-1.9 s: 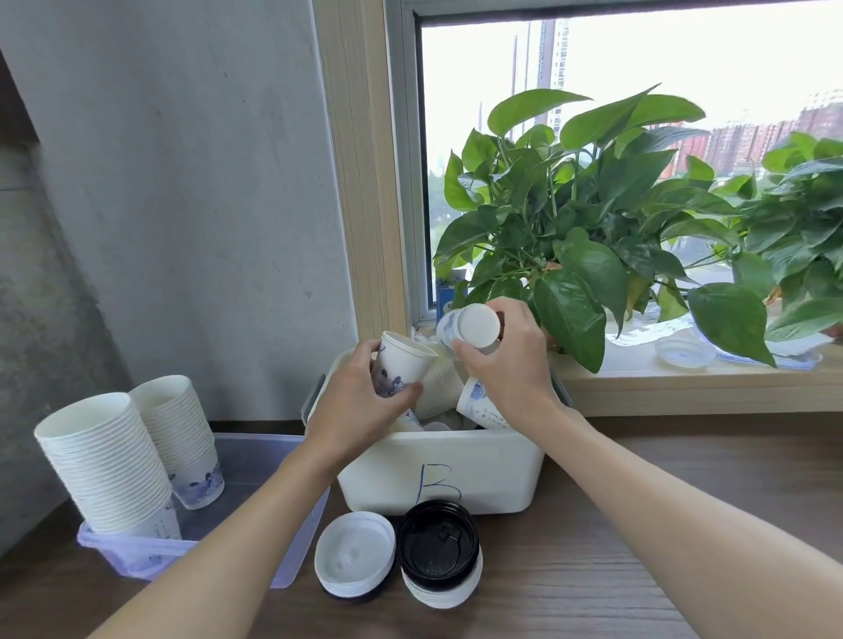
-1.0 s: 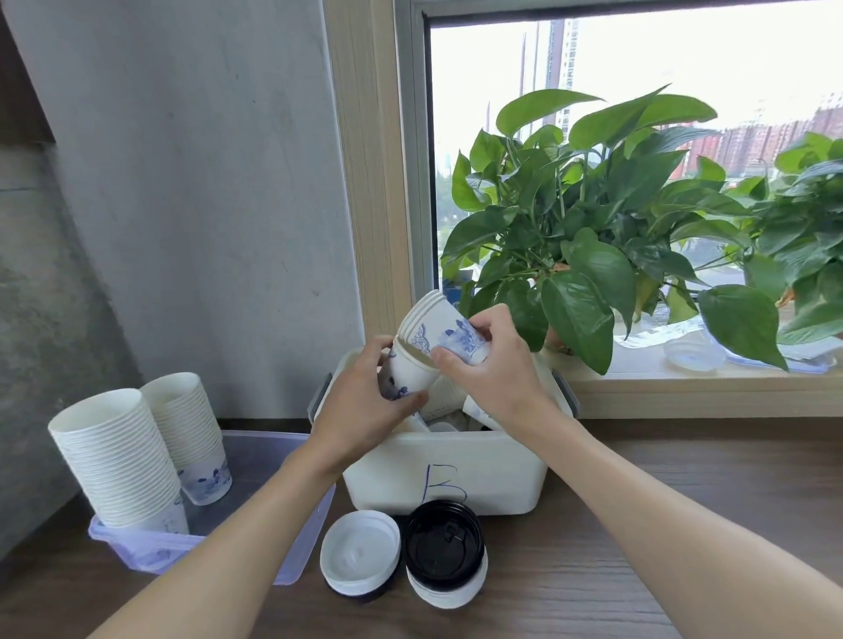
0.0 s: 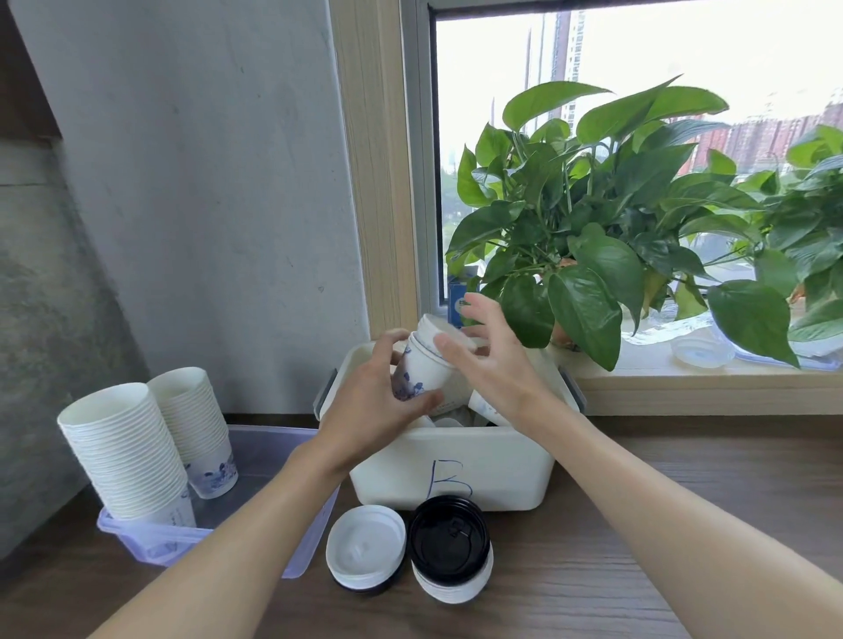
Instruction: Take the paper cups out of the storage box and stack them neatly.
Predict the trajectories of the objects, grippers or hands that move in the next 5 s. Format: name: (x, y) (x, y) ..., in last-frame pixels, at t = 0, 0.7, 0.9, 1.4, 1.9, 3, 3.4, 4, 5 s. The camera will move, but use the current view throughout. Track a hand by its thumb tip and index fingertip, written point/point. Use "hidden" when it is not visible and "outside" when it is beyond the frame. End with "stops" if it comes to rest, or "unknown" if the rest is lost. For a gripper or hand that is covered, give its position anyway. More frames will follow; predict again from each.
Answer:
paper cup stack: (421, 368) (400, 348) (394, 342) (387, 341) (400, 348) (414, 354) (416, 355) (426, 350) (428, 352)
short paper cup stack: hidden hidden hidden (416, 364) (470, 312) hidden hidden hidden hidden
blue-patterned paper cup: (485, 408) (485, 408) (485, 408) (485, 408) (485, 408) (485, 408) (485, 408) (502, 398) (497, 393)
left hand: (442, 395)/(421, 333) (403, 376)/(389, 308) (398, 373)/(378, 299) (393, 375)/(371, 299) (399, 380)/(390, 305) (425, 387)/(413, 304) stops
right hand: (437, 334)/(457, 295) (450, 349)/(454, 321) (427, 369)/(437, 333) (422, 369)/(419, 358) (493, 316)/(490, 292) (438, 332)/(445, 305) (437, 331)/(446, 303) (495, 401)/(507, 344) (486, 413)/(493, 369)

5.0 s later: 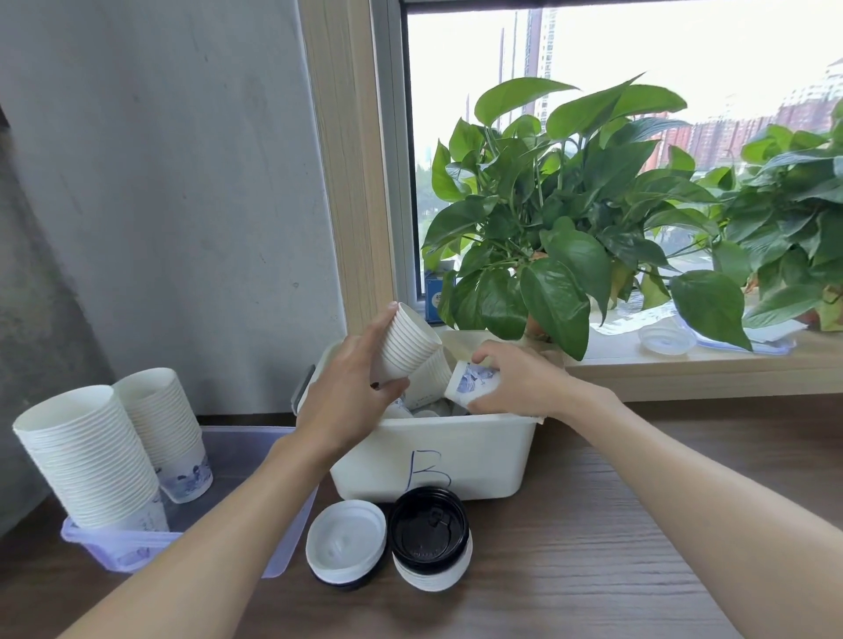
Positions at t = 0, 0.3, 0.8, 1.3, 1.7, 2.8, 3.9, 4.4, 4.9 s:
blue-patterned paper cup: (473, 383) (477, 330) (457, 322) hidden hidden hidden hidden hidden hidden
short paper cup stack: (427, 383) (427, 383) (427, 383) (427, 383) (427, 383) (463, 326) (438, 317) hidden hidden
left hand: (406, 377)/(392, 298) (403, 377)/(390, 299) (406, 387)/(405, 308) (407, 385)/(405, 306) (395, 368)/(378, 295) (380, 370)/(369, 300) (404, 382)/(394, 306) (404, 384)/(394, 306) (405, 378)/(387, 302)
right hand: (463, 404)/(470, 361) (463, 351)/(471, 301) (436, 330)/(462, 273) (430, 317)/(428, 301) (447, 330)/(438, 327) (473, 335)/(483, 319) (451, 309)/(453, 290) (454, 303)/(459, 288) (443, 287)/(450, 272)

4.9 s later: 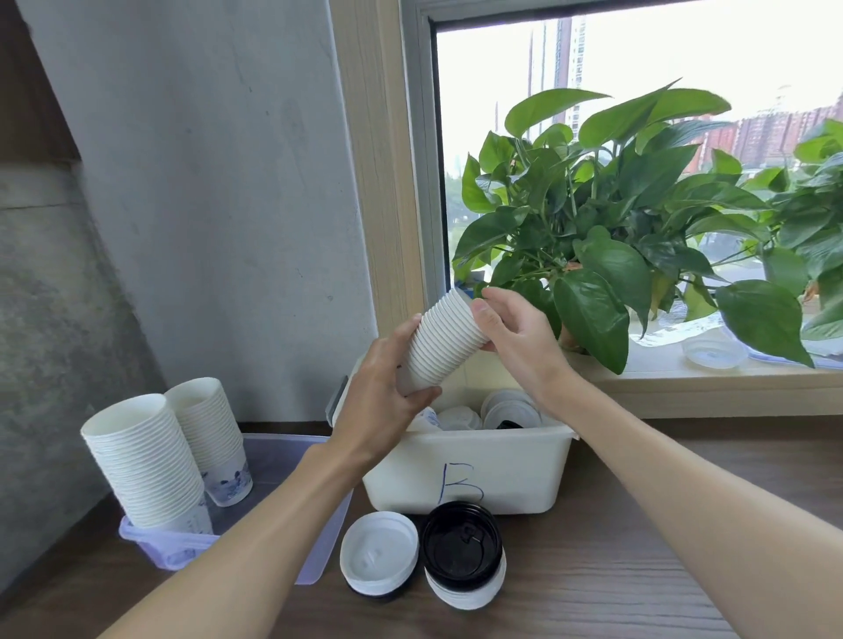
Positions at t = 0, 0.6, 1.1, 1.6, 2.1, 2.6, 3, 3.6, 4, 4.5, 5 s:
paper cup stack: (440, 343) (254, 360) (246, 434) (247, 445) (249, 430) stops
blue-patterned paper cup: hidden (408, 419) (408, 419) (408, 419) (411, 408) (413, 397) (415, 388) (423, 365) (405, 360) (408, 361) (402, 356)
white cup lid: hidden hidden hidden hidden hidden hidden hidden (451, 419) (451, 419) (453, 422) (458, 389)
left hand: (436, 391)/(419, 316) (283, 406)/(229, 379) (245, 482)/(238, 457) (266, 511)/(253, 498) (284, 466)/(277, 452) (387, 425)/(373, 437) (388, 410)/(378, 410) (422, 396)/(412, 356) (418, 386)/(406, 339) (420, 386)/(406, 342) (419, 376)/(394, 328)
right hand: (474, 301)/(482, 286) (236, 379)/(262, 293) (231, 444)/(255, 378) (245, 459)/(256, 409) (292, 385)/(294, 342) (397, 416)/(422, 381) (395, 400)/(427, 378) (416, 358)/(422, 342) (434, 372)/(445, 367) (473, 410)/(467, 410) (485, 373)/(488, 376)

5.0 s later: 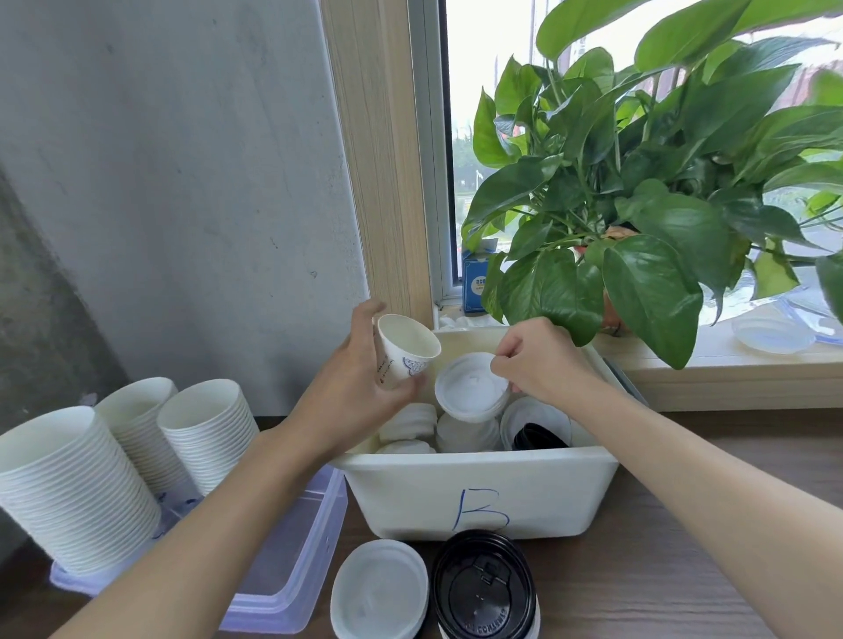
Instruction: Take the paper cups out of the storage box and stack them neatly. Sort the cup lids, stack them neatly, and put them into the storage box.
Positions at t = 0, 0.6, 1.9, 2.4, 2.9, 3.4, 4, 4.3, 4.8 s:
blue-patterned paper cup: (403, 350) (356, 318) (166, 417) (156, 417) hidden hidden hidden hidden hidden
white cup lid: (473, 386) (459, 410) stops
stack of black lids: (483, 586) (483, 586) (483, 586) (483, 586) (483, 586) (483, 586) (478, 598) (475, 604) (495, 600)
left hand: (425, 373)/(393, 313) (397, 344)/(345, 280) (164, 413)/(165, 385) (148, 441)/(155, 401) (160, 595)/(160, 559) (191, 525)/(181, 524) outside/(329, 560) outside/(380, 554) (416, 636)/(373, 554)
right hand: (505, 364)/(507, 368) (371, 311)/(380, 282) (169, 422)/(208, 383) (177, 407)/(207, 385) (212, 603)/(226, 594) (267, 516)/(273, 538) (347, 559)/(339, 564) (451, 626)/(459, 551) (470, 635)/(484, 539)

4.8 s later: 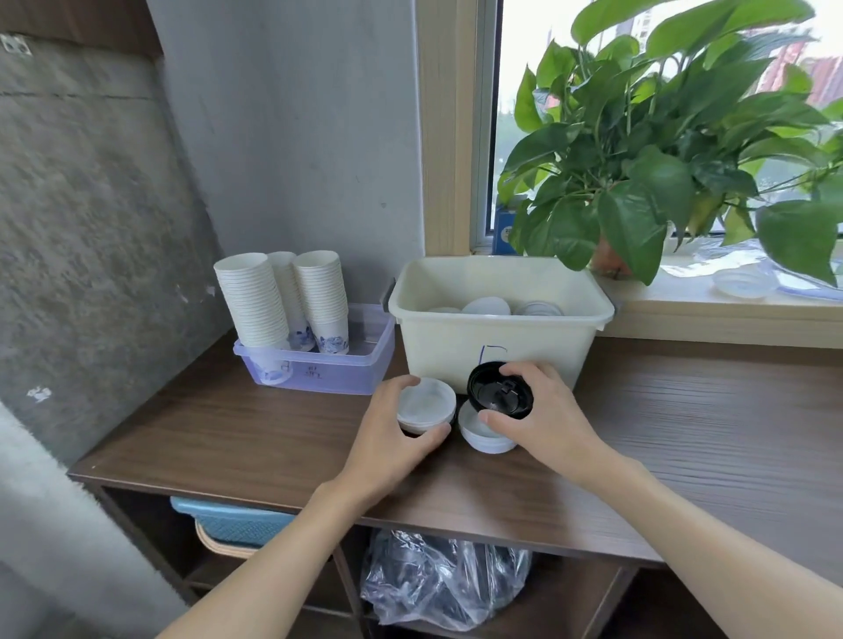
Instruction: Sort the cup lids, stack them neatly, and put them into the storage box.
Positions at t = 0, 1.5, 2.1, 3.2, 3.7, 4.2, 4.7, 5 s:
stack of white lids: (425, 403) (418, 420) (432, 435) (491, 465) (488, 470) (495, 467) (490, 472) (499, 452)
stack of black lids: (499, 390) (574, 425) stops
stack of white lids: (486, 430) (502, 393) (445, 420) (491, 466) (488, 470) (495, 468) (490, 473) (499, 452)
left hand: (446, 426)/(420, 381) (450, 450)/(399, 397) (457, 459)/(430, 389) (482, 443)/(488, 424) (477, 448)/(482, 431) (506, 453)/(495, 434) (501, 455)/(498, 443) (499, 454)/(487, 433)
right hand: (481, 416)/(495, 373) (480, 407)/(502, 371) (430, 446)/(444, 392) (482, 436)/(484, 419) (484, 440)/(488, 438) (489, 438)/(490, 429) (472, 441)/(486, 442) (511, 415)/(504, 412)

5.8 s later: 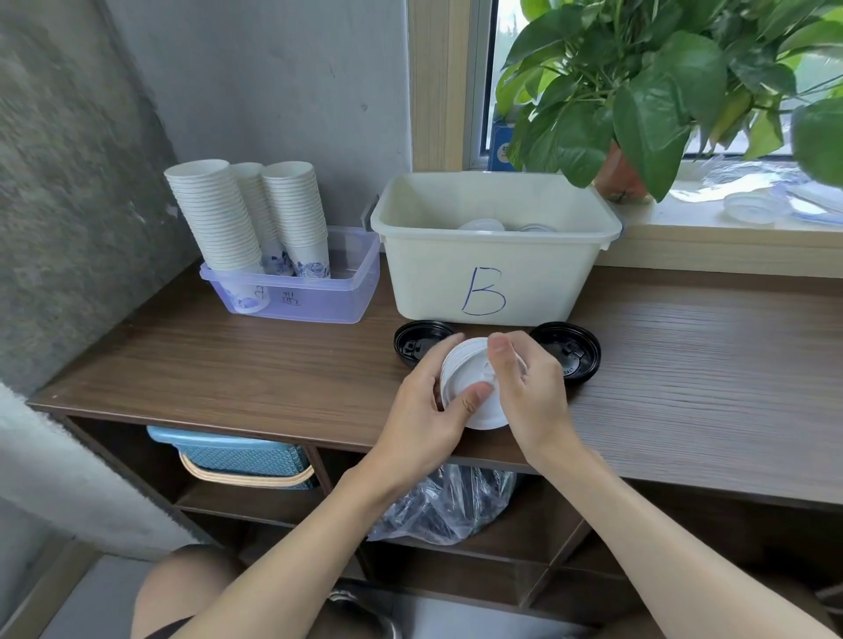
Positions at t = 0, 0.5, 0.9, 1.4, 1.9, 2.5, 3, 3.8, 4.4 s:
white cup lid: (482, 225) (482, 225) (482, 225) (482, 225) (482, 225) (482, 225) (482, 225) (491, 160) (464, 183)
stack of white lids: (482, 382) (485, 379) (477, 384) (477, 374) (476, 386) (482, 320) (446, 161) (416, 160) (457, 200)
stack of white lids: (482, 382) (485, 379) (477, 384) (477, 374) (476, 386) (482, 320) (449, 161) (418, 160) hidden
left hand: (484, 383)/(470, 342) (485, 380)/(475, 361) (478, 377)/(476, 359) (471, 364)/(470, 344) (475, 370)/(482, 355) (486, 304)/(481, 296) (447, 143)/(435, 153) (410, 146)/(395, 138) (466, 167)/(453, 164)
right hand: (489, 333)/(480, 351) (500, 333)/(488, 340) (482, 339)/(480, 354) (472, 344)/(473, 326) (470, 347)/(475, 354) (485, 267)/(479, 294) (488, 140)/(494, 181) (516, 158)/(509, 154) (489, 175)/(485, 164)

